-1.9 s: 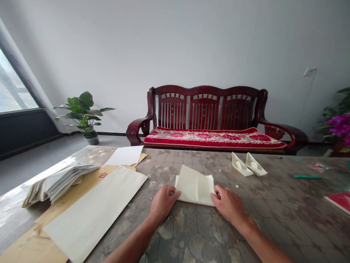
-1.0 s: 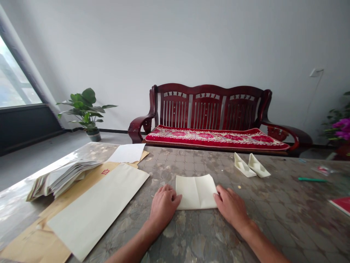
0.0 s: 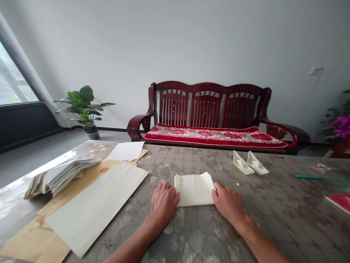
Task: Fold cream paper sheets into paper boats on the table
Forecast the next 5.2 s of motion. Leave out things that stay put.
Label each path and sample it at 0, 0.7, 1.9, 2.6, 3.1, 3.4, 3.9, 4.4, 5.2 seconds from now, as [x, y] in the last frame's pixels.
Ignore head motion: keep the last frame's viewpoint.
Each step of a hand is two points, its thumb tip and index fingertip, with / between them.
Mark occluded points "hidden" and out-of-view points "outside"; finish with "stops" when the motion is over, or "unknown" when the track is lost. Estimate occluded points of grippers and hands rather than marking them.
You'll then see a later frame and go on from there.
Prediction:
folded cream paper sheet: [194, 190] [195, 190] [194, 189] [197, 190] [190, 189] [191, 187] [197, 194] [199, 199] [199, 187]
left hand: [177, 192]/[174, 200] [174, 192]/[181, 176] [198, 201]/[195, 184] [182, 199]/[184, 184] [187, 208]/[187, 189] [191, 200]/[194, 187] [192, 188]/[195, 189] [178, 207]/[190, 197] [188, 193]/[184, 201]
right hand: [216, 189]/[216, 192] [215, 190]/[215, 187] [208, 198]/[206, 180] [220, 196]/[218, 182] [215, 205]/[204, 202] [211, 194]/[201, 189] [211, 199]/[204, 185] [210, 204]/[205, 201] [210, 188]/[212, 195]

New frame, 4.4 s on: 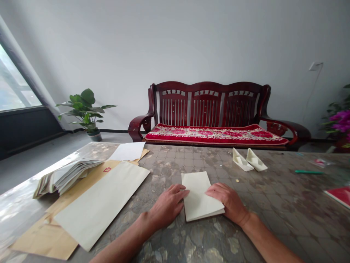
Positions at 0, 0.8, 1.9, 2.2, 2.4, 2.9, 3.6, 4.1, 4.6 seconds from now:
folded cream paper sheet: [200, 196] [199, 184] stops
left hand: [179, 204]/[190, 194] [188, 190]/[184, 198] [190, 190]/[186, 196] [191, 190]/[187, 196] [191, 190]/[187, 196] [190, 190]/[187, 195] [187, 190]/[186, 190] [186, 193]/[194, 182] [190, 191]/[193, 180]
right hand: [210, 200]/[205, 197] [209, 185]/[212, 192] [214, 185]/[214, 189] [214, 186]/[214, 189] [214, 185]/[214, 189] [214, 186]/[215, 189] [214, 186]/[215, 188] [214, 186]/[215, 178] [202, 203]/[195, 196]

